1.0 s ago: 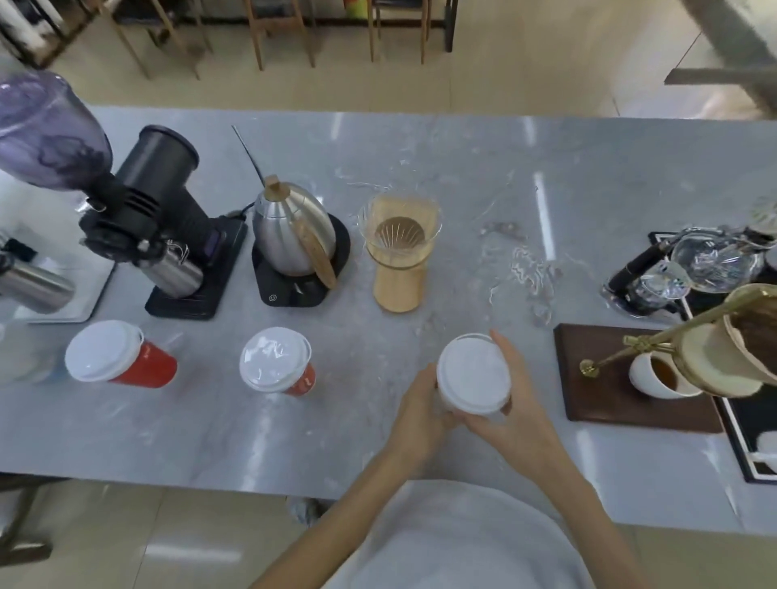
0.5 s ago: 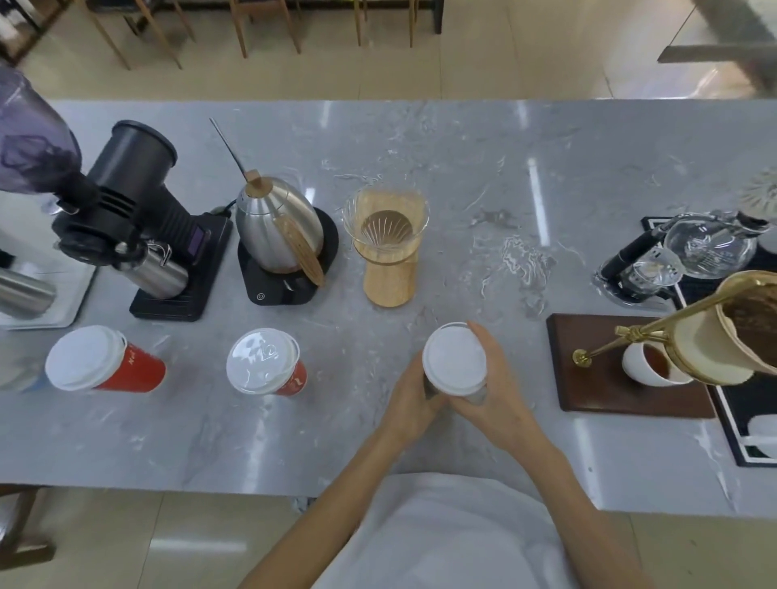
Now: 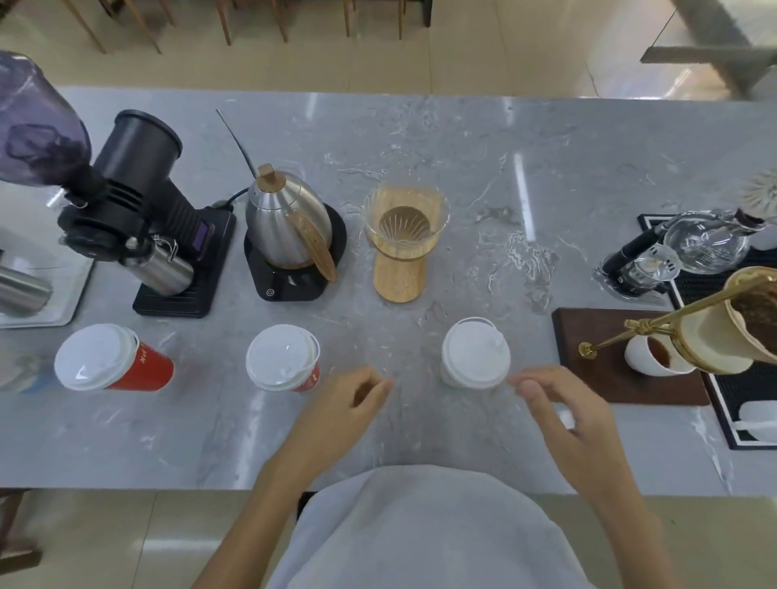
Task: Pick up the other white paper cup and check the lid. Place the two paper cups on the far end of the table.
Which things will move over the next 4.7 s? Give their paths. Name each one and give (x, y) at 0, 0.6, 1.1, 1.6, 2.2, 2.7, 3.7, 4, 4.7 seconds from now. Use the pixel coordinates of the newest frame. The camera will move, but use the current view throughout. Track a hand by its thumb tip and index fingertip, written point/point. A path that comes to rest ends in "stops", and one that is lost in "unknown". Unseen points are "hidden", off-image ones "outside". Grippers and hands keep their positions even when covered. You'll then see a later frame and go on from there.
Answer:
white paper cup with lid: (19, 370) (19, 370) (19, 370) (17, 367) outside (336, 99) (333, 114) stops
red paper cup with white lid: (117, 361) (117, 361) (117, 361) (111, 366) outside (421, 76) (411, 116) stops
left hand: (390, 382)/(376, 411) (56, 430)/(16, 463) outside outside (161, 4)/outside (350, 114)/(338, 71) (348, 137)/(329, 107) (338, 146)/(316, 119) outside
right hand: (526, 381)/(509, 385) (153, 428)/(144, 444) (70, 407)/(128, 341) (72, 398)/(132, 339) outside (407, 93)/(431, 57) (399, 133)/(426, 106) (403, 139)/(433, 113) outside

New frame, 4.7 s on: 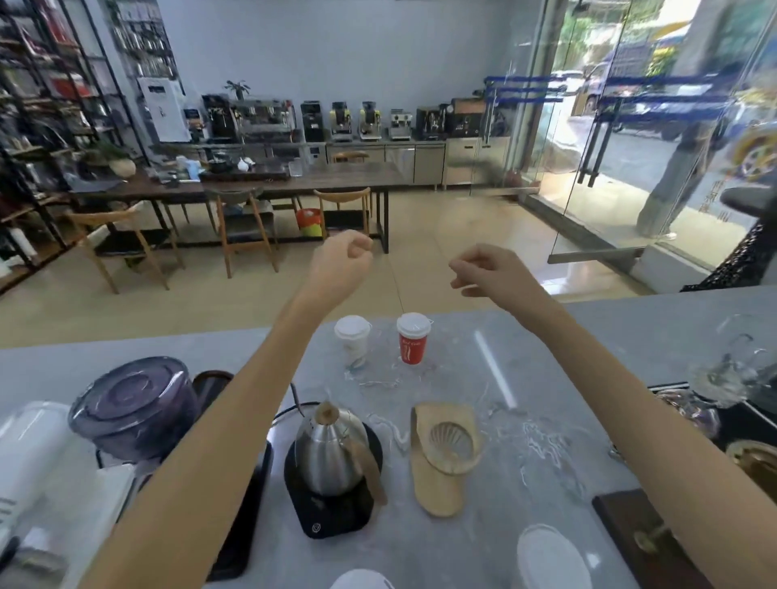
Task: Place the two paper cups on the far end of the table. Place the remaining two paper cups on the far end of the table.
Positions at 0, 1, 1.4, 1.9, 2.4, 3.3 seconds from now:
white paper cup with lid: (552, 562) (552, 562) (533, 566) (573, 426) (526, 276) (532, 332)
red paper cup with white lid: (362, 581) (362, 581) outside (429, 463) (471, 285) (473, 331)
left hand: (371, 252)/(373, 242) outside/(344, 582) outside/(355, 583) (462, 472)/(439, 406) (499, 279)/(473, 243) (485, 334)/(471, 310)
right hand: (453, 264)/(453, 269) outside/(594, 559) outside/(555, 537) (604, 452)/(610, 371) (526, 269)/(554, 224) (525, 326)/(545, 306)

